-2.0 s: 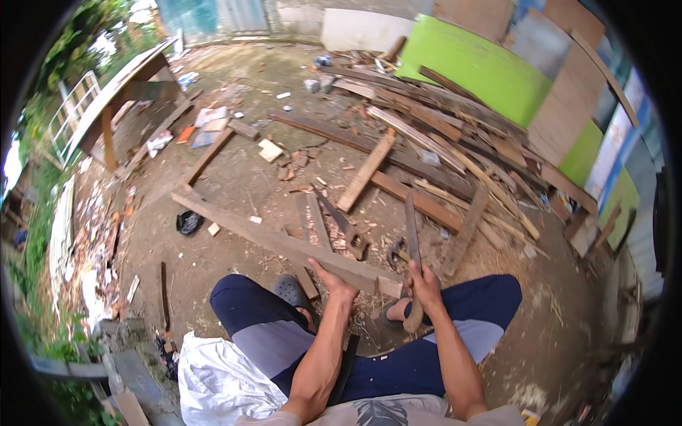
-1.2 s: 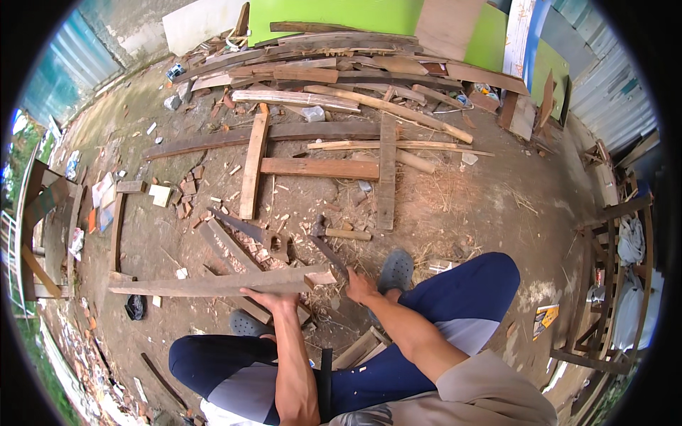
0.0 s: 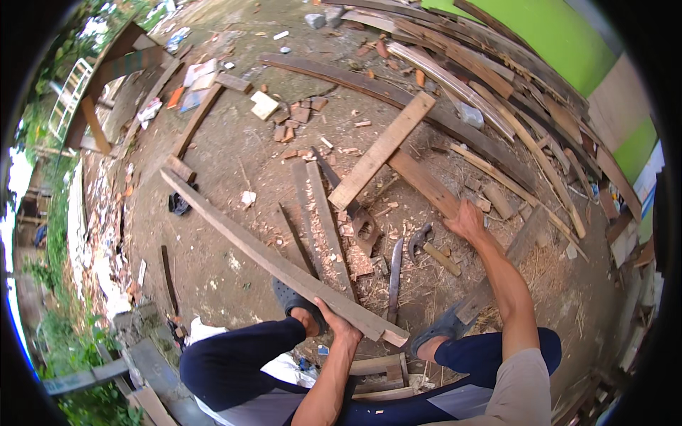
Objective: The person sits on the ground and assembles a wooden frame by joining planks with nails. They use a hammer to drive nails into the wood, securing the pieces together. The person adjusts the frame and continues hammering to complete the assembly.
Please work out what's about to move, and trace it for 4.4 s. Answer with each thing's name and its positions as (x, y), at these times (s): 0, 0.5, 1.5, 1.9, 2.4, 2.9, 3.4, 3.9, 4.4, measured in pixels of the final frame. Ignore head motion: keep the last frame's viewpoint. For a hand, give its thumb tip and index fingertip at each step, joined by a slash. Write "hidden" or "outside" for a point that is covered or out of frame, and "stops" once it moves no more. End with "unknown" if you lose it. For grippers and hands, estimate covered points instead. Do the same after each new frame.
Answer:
long notched wooden plank: (273, 263) (256, 270) (239, 305) (232, 302) (241, 296) (213, 316) (168, 331) (184, 273) (212, 258)
H-shaped wooden frame: (435, 192) (432, 142) (397, 148) (363, 205) (344, 250) (335, 263) (340, 255) (339, 251) (344, 257)
left hand: (313, 299)/(337, 289) (284, 294)/(322, 277) (244, 329)/(289, 314) (236, 334)/(276, 308) (260, 327)/(286, 316) (237, 348)/(259, 343) (172, 357)/(197, 334) (180, 273)/(203, 267) (232, 278)/(251, 266)
right hand: (446, 222)/(462, 202) (467, 181)/(482, 150) (401, 144)/(414, 120) (372, 197)/(364, 181) (361, 234)/(346, 222) (351, 264)/(337, 235) (340, 273)/(337, 231) (342, 271)/(333, 229) (338, 283)/(339, 234)

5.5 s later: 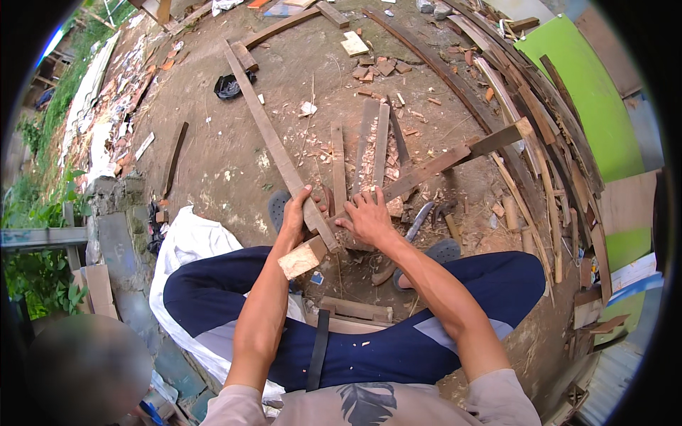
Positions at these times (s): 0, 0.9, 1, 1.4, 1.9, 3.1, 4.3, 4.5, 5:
long notched wooden plank: (274, 146) (272, 141) (269, 140) (229, 111) (236, 121) (260, 139) (272, 141) (273, 142) (281, 143)
H-shaped wooden frame: (399, 189) (395, 179) (395, 177) (408, 202) (516, 129) (415, 205) (403, 200) (406, 205) (402, 186)
left hand: (308, 186)/(317, 200) (284, 168)/(306, 178) (292, 168)/(309, 183) (229, 115)/(263, 123) (243, 127)/(273, 135) (281, 172)/(303, 177) (299, 187)/(319, 199) (305, 193)/(326, 208) (309, 191)/(329, 202)
right hand: (337, 223)/(348, 206) (368, 206)/(364, 178) (375, 203)/(369, 183) (410, 207)/(406, 197) (513, 110)/(534, 103) (430, 178)/(443, 184) (423, 175)/(428, 182) (425, 176)/(434, 184) (413, 180)/(422, 163)

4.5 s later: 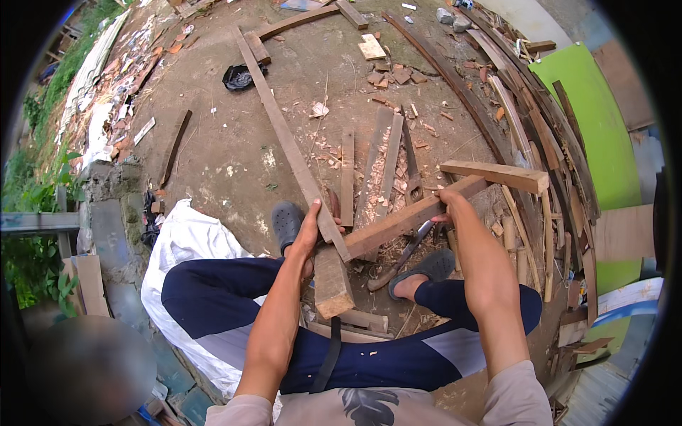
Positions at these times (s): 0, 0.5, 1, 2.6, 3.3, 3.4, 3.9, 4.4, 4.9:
H-shaped wooden frame: (410, 217) (411, 200) (407, 198) (412, 216) (405, 227) (406, 227) (407, 216) (410, 214) (421, 210)
left hand: (316, 199)/(334, 214) (320, 197)/(338, 209) (317, 193)/(337, 206) (314, 193)/(336, 204) (312, 205)/(327, 210) (312, 206)/(329, 213) (331, 205)/(339, 225) (325, 205)/(329, 216) (315, 212)/(321, 221)
right hand: (433, 191)/(440, 199) (423, 196)/(433, 179) (384, 234)/(397, 188) (392, 238)/(396, 213) (390, 250)/(396, 225) (389, 248)/(396, 223) (372, 251)/(360, 219) (346, 263)/(340, 231) (335, 262)/(334, 235)

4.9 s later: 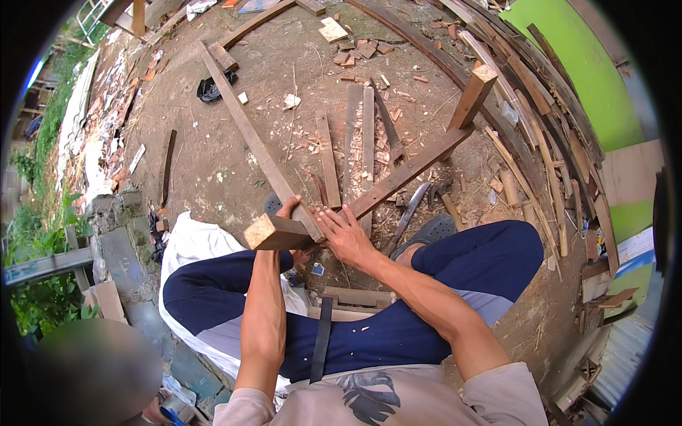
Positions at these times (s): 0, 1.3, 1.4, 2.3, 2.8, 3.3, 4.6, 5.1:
left hand: (298, 198)/(307, 205) (310, 197)/(313, 201) (307, 199)/(311, 203) (287, 192)/(300, 194) (294, 195)/(299, 194) (271, 183)/(298, 187) (240, 187)/(262, 187) (253, 197)/(276, 201)
right hand: (327, 243)/(319, 217) (341, 230)/(342, 204) (340, 232)/(339, 205) (321, 253)/(320, 225) (312, 233)/(316, 223) (313, 221)/(318, 216) (334, 205)/(325, 202) (315, 226)/(309, 220)

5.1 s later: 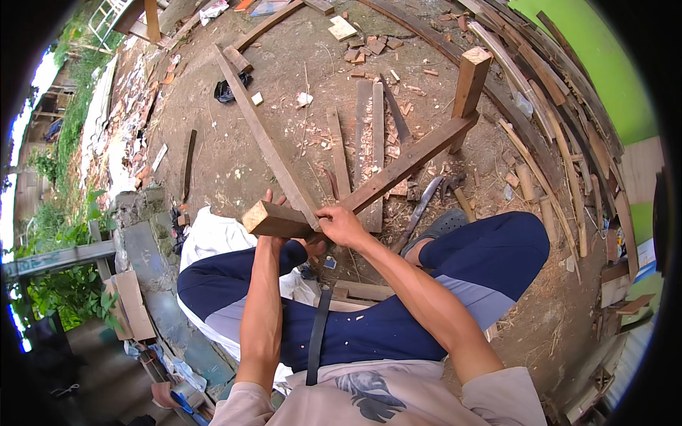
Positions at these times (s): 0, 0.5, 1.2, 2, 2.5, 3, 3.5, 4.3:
long notched wooden plank: (261, 136) (260, 141) (265, 148) (271, 143) (278, 131) (277, 129) (289, 139) (261, 109)
left hand: (266, 192)/(289, 196) (298, 198)/(310, 203) (305, 206)/(312, 200) (304, 193)/(313, 193) (308, 184)/(318, 194) (310, 185)/(320, 194) (275, 226)/(293, 233) (233, 278)/(251, 286)
right hand: (322, 220)/(317, 214) (318, 224)/(318, 218) (328, 233)/(319, 221) (334, 255)/(330, 220) (336, 251)/(332, 208) (328, 228)/(328, 220) (348, 223)/(346, 226) (271, 168)/(285, 172)

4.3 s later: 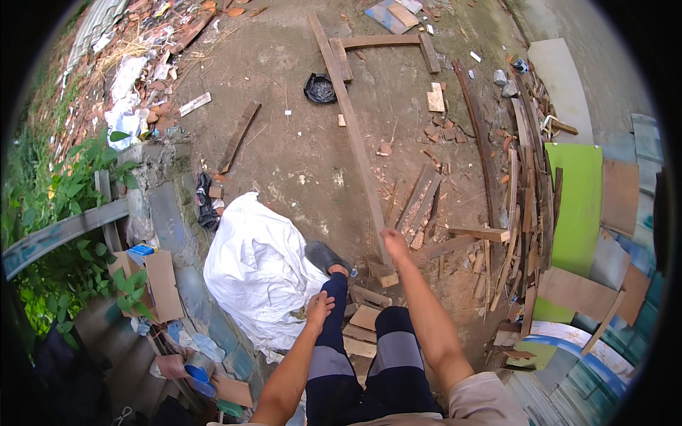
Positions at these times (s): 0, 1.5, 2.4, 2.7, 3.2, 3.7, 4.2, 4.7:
long notched wooden plank: (355, 138) (355, 138) (336, 129) (340, 124) (346, 116) (360, 101) (364, 94) (361, 104)
U-shaped wooden frame: (380, 40) (380, 40) (380, 40) (380, 40) (379, 40) (389, 28) (389, 29) (386, 33)
left hand: (324, 291)/(327, 294) (291, 85)/(284, 91) (320, 56)/(332, 61) (323, 57)/(334, 61) (340, 59)/(340, 58) (341, 39)/(342, 32) (333, 37)/(332, 21) (322, 38)/(326, 33)
right hand: (381, 232)/(381, 232) (322, 98)/(325, 107) (325, 81)/(334, 78) (327, 77)/(335, 75) (330, 70)/(341, 68) (343, 64)/(356, 63) (346, 61)/(361, 57) (344, 72)/(359, 70)

